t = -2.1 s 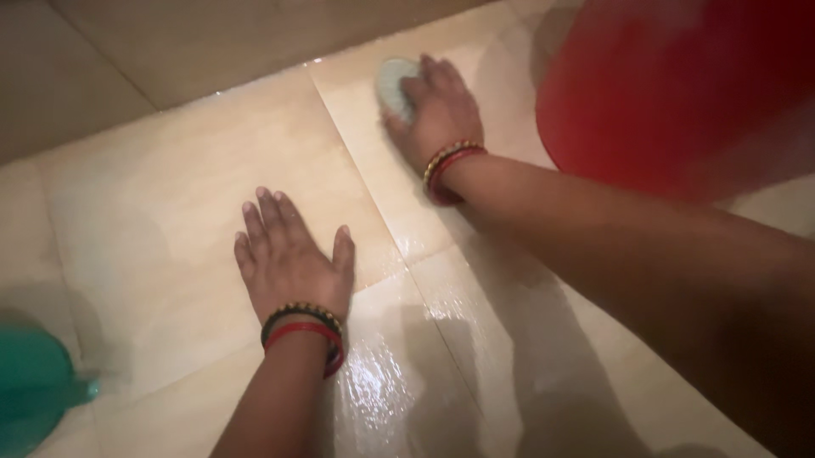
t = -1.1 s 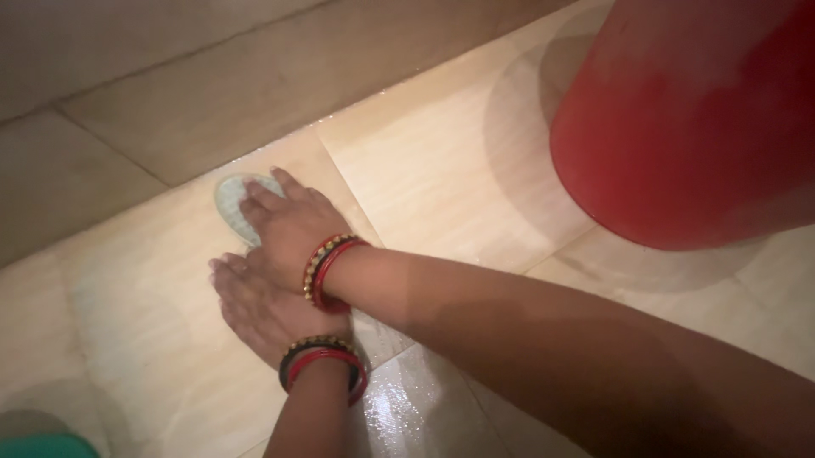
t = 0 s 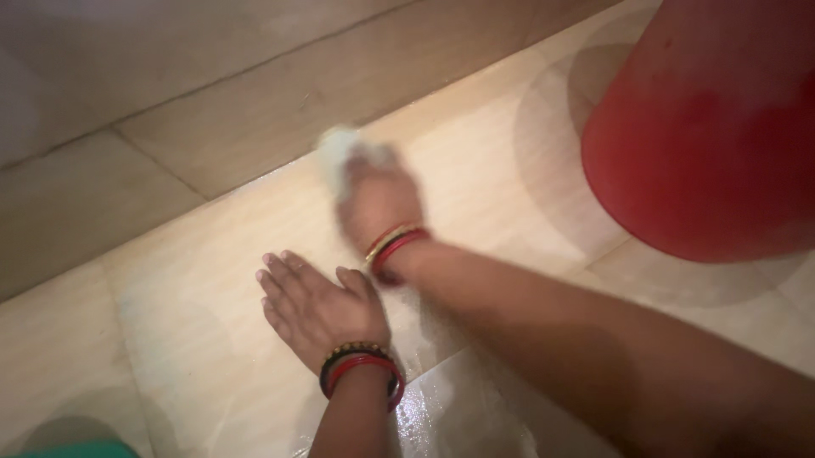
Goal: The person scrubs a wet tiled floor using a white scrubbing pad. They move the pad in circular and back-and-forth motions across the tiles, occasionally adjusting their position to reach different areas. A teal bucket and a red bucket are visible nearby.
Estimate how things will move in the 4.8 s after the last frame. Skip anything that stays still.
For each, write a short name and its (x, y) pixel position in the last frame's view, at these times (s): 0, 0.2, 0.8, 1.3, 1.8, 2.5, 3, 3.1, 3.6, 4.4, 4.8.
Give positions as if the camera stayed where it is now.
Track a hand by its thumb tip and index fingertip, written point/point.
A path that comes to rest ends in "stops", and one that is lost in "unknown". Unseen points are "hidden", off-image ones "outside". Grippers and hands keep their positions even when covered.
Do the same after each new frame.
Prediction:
pale oval scrubbing brush: (350, 163) (278, 214) (480, 92) (287, 190) (361, 147) (431, 117) (306, 206) (327, 178) (480, 104) (379, 141) (467, 96)
left hand: (346, 276)/(278, 255) (363, 267)/(264, 257) (341, 258)/(278, 244) (353, 273)/(272, 245) (342, 257)/(275, 242) (343, 254)/(276, 235) (343, 251)/(281, 227) (342, 253)/(279, 225) (340, 254)/(270, 226) (347, 268)/(302, 241) (356, 269)/(316, 242)
right hand: (349, 196)/(354, 157) (278, 258)/(271, 211) (473, 126)/(478, 93) (295, 229)/(286, 188) (372, 184)/(360, 149) (416, 152)/(421, 122) (320, 233)/(306, 200) (345, 214)/(330, 181) (468, 133)/(471, 107) (385, 177)/(379, 146) (461, 129)/(464, 123)

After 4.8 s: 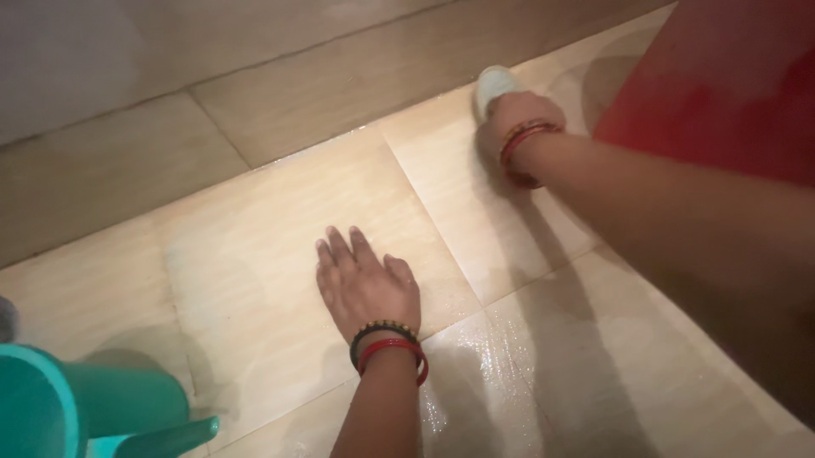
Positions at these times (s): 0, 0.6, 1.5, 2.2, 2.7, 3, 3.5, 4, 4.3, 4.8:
pale oval scrubbing brush: (500, 99) (316, 209) (372, 158) (372, 159) (404, 144) (294, 214) (379, 162) (401, 187) (299, 266) (430, 214)
left hand: (387, 258)/(350, 231) (375, 269)/(327, 247) (377, 280)/(336, 254) (378, 281)/(330, 255) (378, 280)/(329, 255) (394, 278)/(344, 259) (397, 283)/(334, 244) (375, 296)/(311, 259) (354, 325)/(286, 297) (357, 377)/(316, 326)
right hand: (493, 130)/(496, 125) (330, 246)/(317, 217) (377, 193)/(373, 166) (391, 191)/(380, 157) (402, 181)/(398, 153) (313, 247)/(295, 215) (400, 196)/(388, 162) (407, 216)/(399, 192) (314, 303)/(303, 276) (437, 250)/(426, 220)

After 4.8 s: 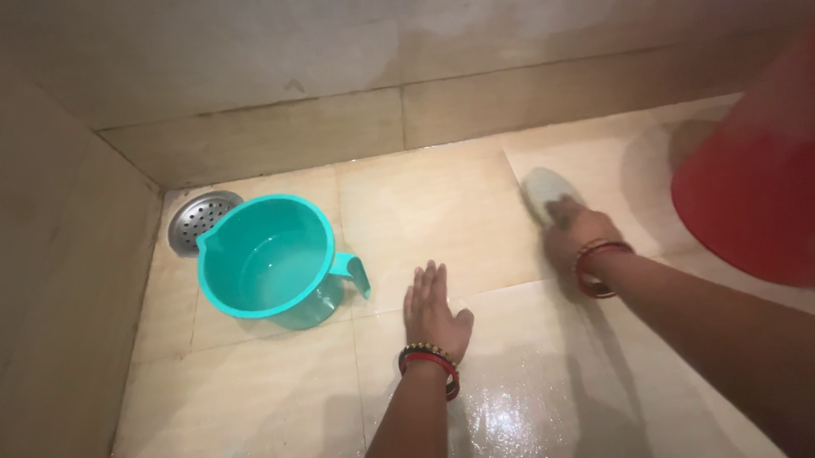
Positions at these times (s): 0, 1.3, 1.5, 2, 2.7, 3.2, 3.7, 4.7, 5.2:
pale oval scrubbing brush: (553, 200) (541, 265) (471, 314) (611, 263) (440, 321) (564, 262) (400, 319) (387, 350) (458, 289)
left hand: (463, 311)/(438, 266) (453, 343)/(422, 299) (458, 346)/(421, 306) (452, 370)/(429, 323) (421, 404)/(409, 339) (474, 379)/(456, 326) (426, 358)/(393, 317) (380, 373)/(389, 357) (445, 352)/(456, 307)
right hand: (553, 229)/(546, 205) (545, 303)/(532, 274) (498, 350)/(479, 322) (598, 299)/(603, 282) (476, 349)/(457, 323) (571, 296)/(575, 275) (431, 361)/(423, 336) (396, 383)/(401, 339) (458, 313)/(476, 281)

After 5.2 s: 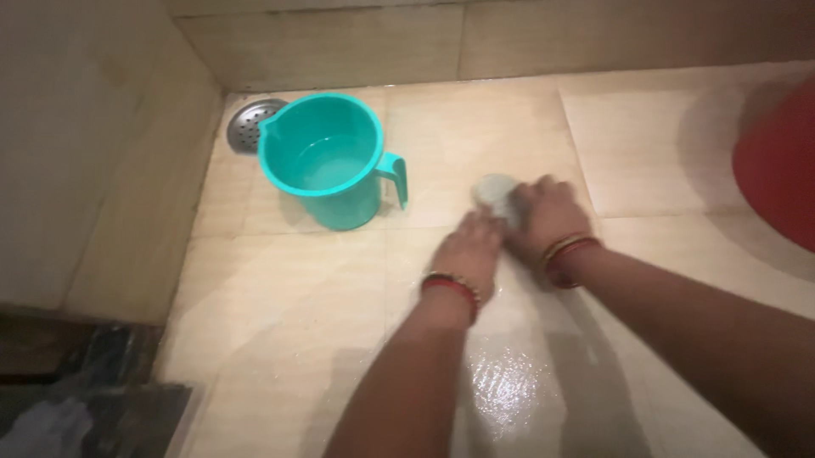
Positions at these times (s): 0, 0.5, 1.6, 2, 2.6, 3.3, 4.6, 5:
pale oval scrubbing brush: (502, 202) (532, 179) (592, 76) (419, 109) (486, 84) (376, 188) (431, 77) (510, 83)
teal plastic mug: (326, 158) (326, 158) (326, 158) (326, 158) (298, 173) (199, 235) (205, 245) (205, 245)
left hand: (479, 259)/(496, 221) (471, 246)/(459, 208) (496, 167)/(454, 137) (465, 160)/(406, 135) (424, 162)/(367, 151) (362, 211)/(307, 208) (379, 175)/(366, 157) (390, 179)/(360, 162)
right hand: (499, 223)/(520, 198) (520, 203)/(545, 183) (567, 95)/(595, 91) (436, 136)/(423, 115) (505, 112)/(492, 92) (409, 211)/(383, 199) (444, 103)/(443, 82) (518, 103)/(516, 88)

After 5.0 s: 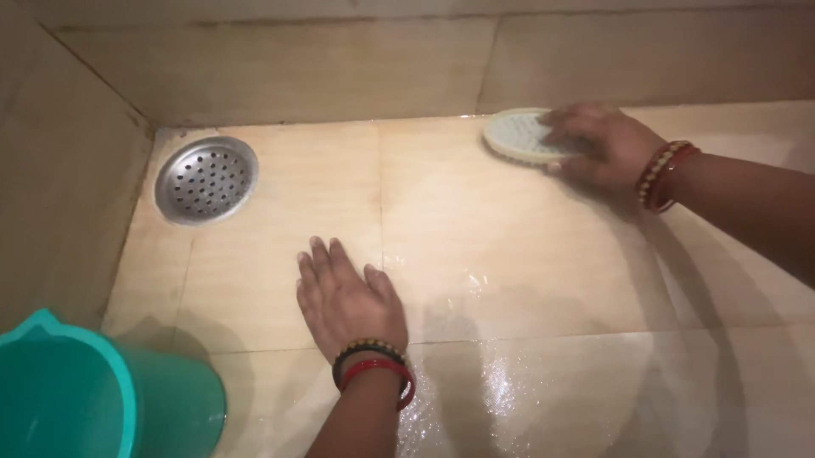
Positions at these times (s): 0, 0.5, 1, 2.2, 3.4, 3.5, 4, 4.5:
pale oval scrubbing brush: (531, 137) (327, 129) (532, 124) (521, 149) (446, 278) (434, 327) (382, 398) (619, 255)
left hand: (368, 268)/(329, 242) (379, 265)/(334, 236) (369, 261)/(324, 236) (368, 255)/(338, 232) (421, 356)/(453, 288) (403, 410)/(442, 348) outside/(397, 413) (414, 422)/(400, 362)
right hand: (542, 166)/(539, 143) (356, 168)/(344, 140) (544, 158)/(534, 133) (543, 190)/(531, 158) (499, 325)/(480, 284) (488, 376)/(469, 339) (419, 430)/(392, 395) (604, 292)/(615, 273)

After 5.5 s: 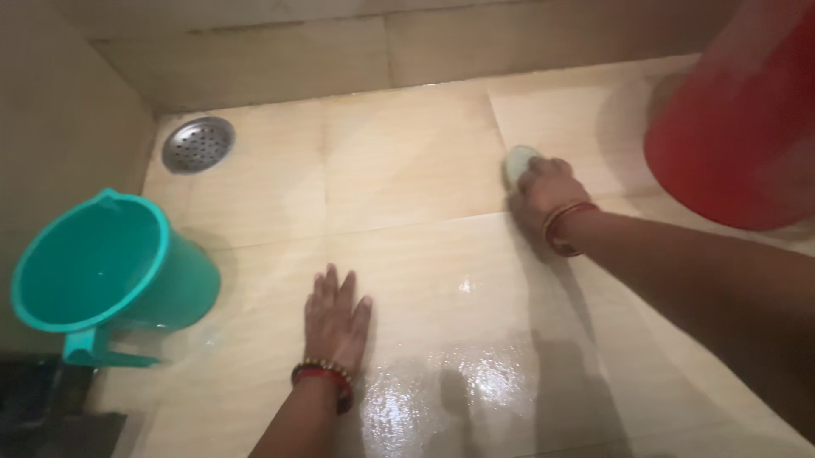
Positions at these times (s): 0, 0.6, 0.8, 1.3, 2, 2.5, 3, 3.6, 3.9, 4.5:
pale oval scrubbing brush: (523, 173) (455, 222) (426, 243) (445, 250) (310, 281) (379, 192) (255, 315) (493, 160) (419, 295) (794, 268)
left hand: (365, 300)/(347, 271) (302, 301)/(299, 285) (340, 298)/(328, 283) (388, 282)/(379, 262) (308, 344)/(292, 303) (364, 234)/(362, 218) (236, 340)/(245, 319) (405, 303)/(391, 259) (390, 308)/(379, 274) (527, 268)/(503, 228)
right hand: (513, 198)/(522, 196) (335, 443)/(333, 430) (437, 268)/(437, 248) (451, 277)/(448, 264) (345, 271)/(314, 262) (405, 214)/(391, 184) (274, 356)/(267, 346) (480, 185)/(485, 173) (425, 327)/(410, 301) (740, 276)/(765, 263)

